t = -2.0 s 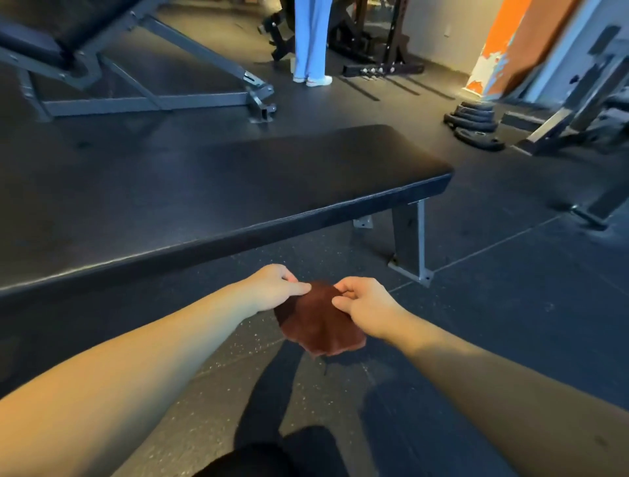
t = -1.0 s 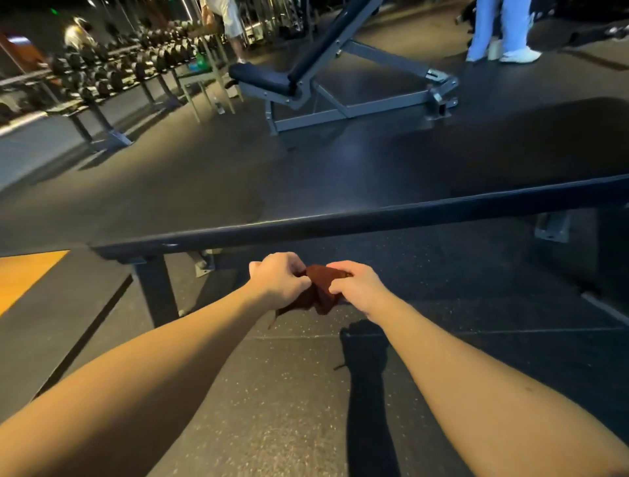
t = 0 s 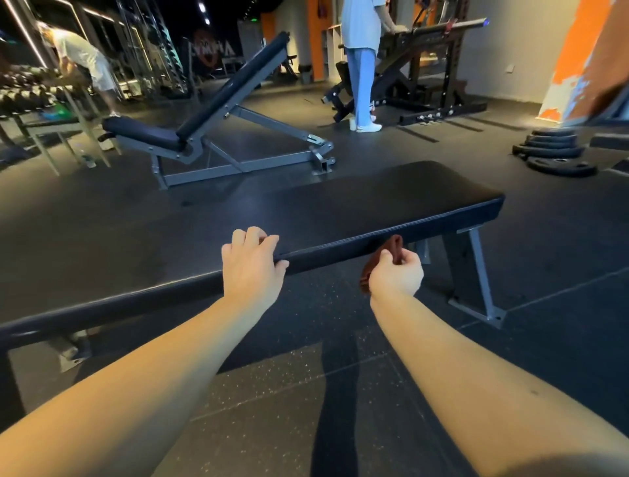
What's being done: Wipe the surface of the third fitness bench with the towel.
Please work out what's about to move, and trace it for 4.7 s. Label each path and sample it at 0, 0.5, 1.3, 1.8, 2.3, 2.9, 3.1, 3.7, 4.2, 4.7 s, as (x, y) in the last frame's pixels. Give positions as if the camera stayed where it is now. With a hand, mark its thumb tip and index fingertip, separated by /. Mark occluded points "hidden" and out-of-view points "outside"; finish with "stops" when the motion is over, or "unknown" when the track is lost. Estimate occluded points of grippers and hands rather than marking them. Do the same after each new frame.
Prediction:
reddish-brown towel: (379, 260) (355, 257) (294, 274) (310, 264) (315, 267) (312, 250) (274, 255) (290, 267) (225, 298) (173, 308)
left hand: (284, 252)/(276, 236) (264, 255)/(262, 246) (260, 259)/(260, 252) (216, 277)/(219, 269) (218, 276)/(220, 270) (209, 276)/(208, 271) (196, 278)/(196, 273) (176, 284)/(177, 278) (151, 292)/(153, 284) (127, 300)/(130, 291)
right hand: (390, 251)/(397, 246) (372, 242)/(380, 240) (311, 256)/(314, 258) (321, 248)/(325, 247) (330, 249)/(331, 251) (307, 252)/(311, 245) (268, 257)/(271, 251) (299, 252)/(304, 248) (242, 275)/(243, 274) (191, 284)/(192, 284)

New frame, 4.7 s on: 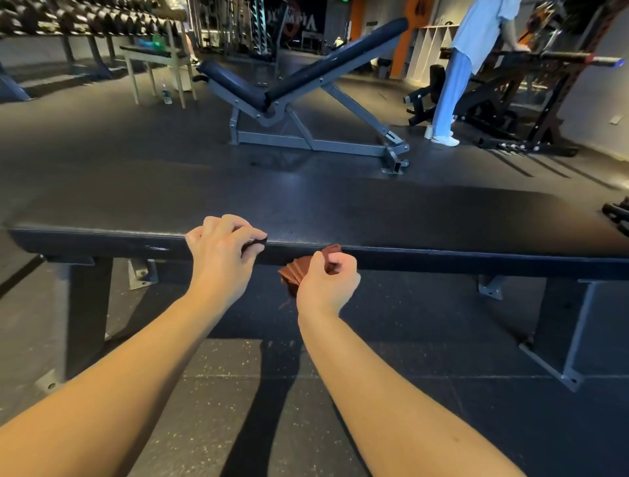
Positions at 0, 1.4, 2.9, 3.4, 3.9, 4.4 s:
reddish-brown towel: (302, 269) (262, 264) (242, 270) (193, 296) (128, 295) (80, 274)
left hand: (256, 246)/(261, 239) (229, 242)/(234, 237) (211, 247)/(213, 238) (185, 288)/(188, 281) (129, 279)/(127, 281) (68, 256)/(60, 263)
right hand: (323, 251)/(328, 251) (272, 244)/(278, 239) (257, 247)/(267, 246) (200, 266)/(204, 264) (138, 266)/(138, 264) (146, 249)/(136, 239)

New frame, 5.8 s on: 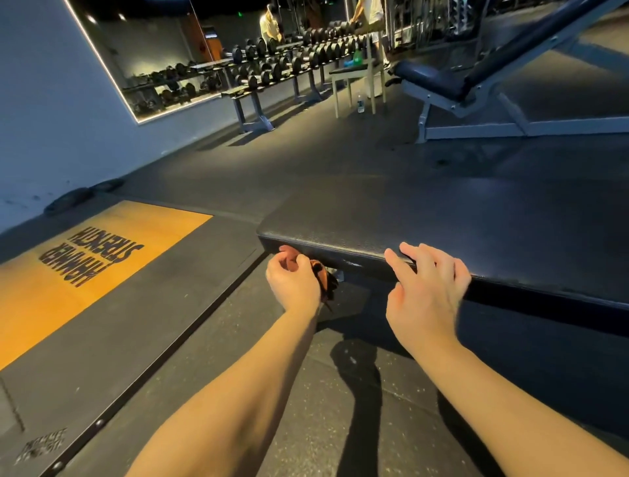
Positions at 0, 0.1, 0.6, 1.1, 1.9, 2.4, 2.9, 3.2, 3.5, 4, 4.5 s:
reddish-brown towel: (317, 274) (314, 274) (303, 267) (287, 263) (312, 266) (315, 268) (371, 277) (324, 272) (337, 266) (329, 272) (390, 294)
left hand: (300, 256)/(295, 251) (294, 254)/(287, 249) (287, 257)/(281, 249) (270, 255)/(265, 248) (296, 253)/(293, 245) (296, 256)/(293, 247) (368, 277)/(367, 269) (307, 260)/(306, 250) (324, 257)/(320, 250) (310, 258)/(306, 253) (358, 268)/(355, 265)
right hand: (401, 290)/(394, 256) (402, 289)/(395, 256) (399, 283)/(393, 254) (399, 286)/(393, 255) (399, 284)/(392, 254) (401, 288)/(393, 253) (397, 287)/(391, 254) (430, 292)/(418, 264) (439, 305)/(427, 269) stops

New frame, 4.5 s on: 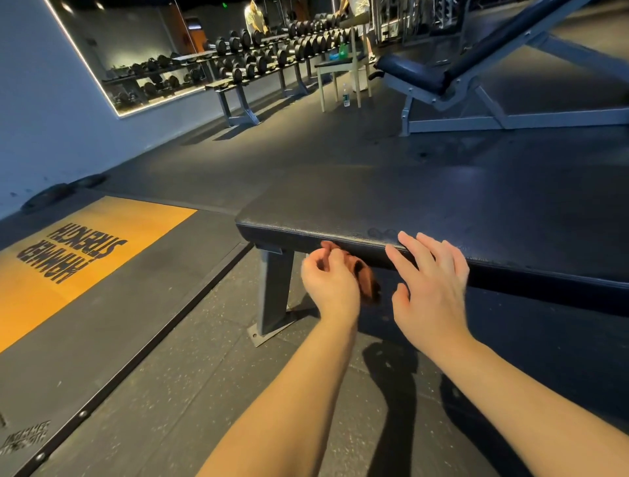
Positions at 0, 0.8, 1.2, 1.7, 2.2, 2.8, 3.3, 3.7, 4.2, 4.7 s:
reddish-brown towel: (360, 274) (355, 272) (335, 261) (334, 263) (342, 269) (366, 284) (372, 289) (332, 258) (344, 264) (390, 284)
left hand: (330, 251)/(328, 249) (331, 253)/(331, 249) (311, 243)/(312, 239) (311, 244)/(313, 241) (321, 247)/(320, 245) (345, 256)/(344, 253) (355, 263)/(352, 260) (314, 237)/(313, 236) (324, 239)/(320, 236) (368, 257)/(366, 253)
right hand: (403, 285)/(390, 248) (399, 283)/(389, 248) (397, 283)/(389, 247) (398, 282)/(389, 246) (397, 284)/(388, 247) (398, 284)/(389, 248) (396, 284)/(388, 248) (445, 280)/(433, 251) (446, 290)/(439, 251) (445, 292)/(438, 252)

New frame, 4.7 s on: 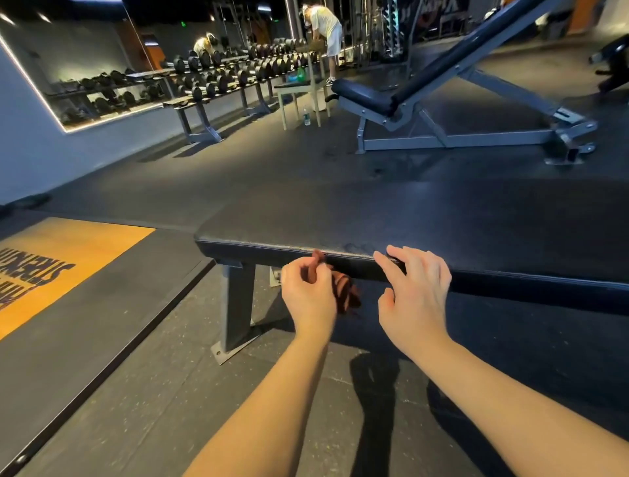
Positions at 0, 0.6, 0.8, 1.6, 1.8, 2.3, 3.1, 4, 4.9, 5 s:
reddish-brown towel: (341, 288) (373, 304) (357, 309) (393, 255) (378, 250) (346, 256) (321, 259) hidden outside outside
left hand: (320, 264)/(318, 260) (368, 278)/(367, 274) (358, 277)/(365, 273) (370, 243)/(367, 238) (330, 239)/(329, 237) (268, 247)/(265, 240) (248, 255)/(244, 237) unknown
right hand: (388, 292)/(380, 256) (391, 287)/(380, 260) (369, 301)/(368, 279) (420, 223)/(414, 222) (367, 258)/(390, 236) (366, 237)/(363, 247) (347, 290)/(329, 250) unknown

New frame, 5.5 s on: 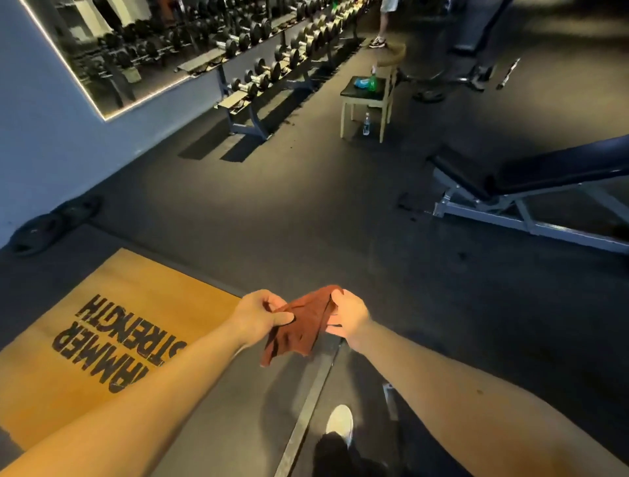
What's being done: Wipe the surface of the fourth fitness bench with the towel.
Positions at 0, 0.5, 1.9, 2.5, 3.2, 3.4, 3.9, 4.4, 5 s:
reddish-brown towel: (302, 324) (357, 205) (577, 96) outside outside outside outside (595, 93) (496, 88)
left hand: (290, 322)/(280, 313) (342, 183)/(345, 177) (579, 81)/(568, 83) outside outside outside outside (593, 86)/(592, 86) (495, 80)/(495, 79)
right hand: (334, 295)/(327, 295) (375, 196)/(393, 195) (589, 96)/(600, 94) outside outside outside outside (605, 93)/(611, 92) (507, 92)/(511, 87)

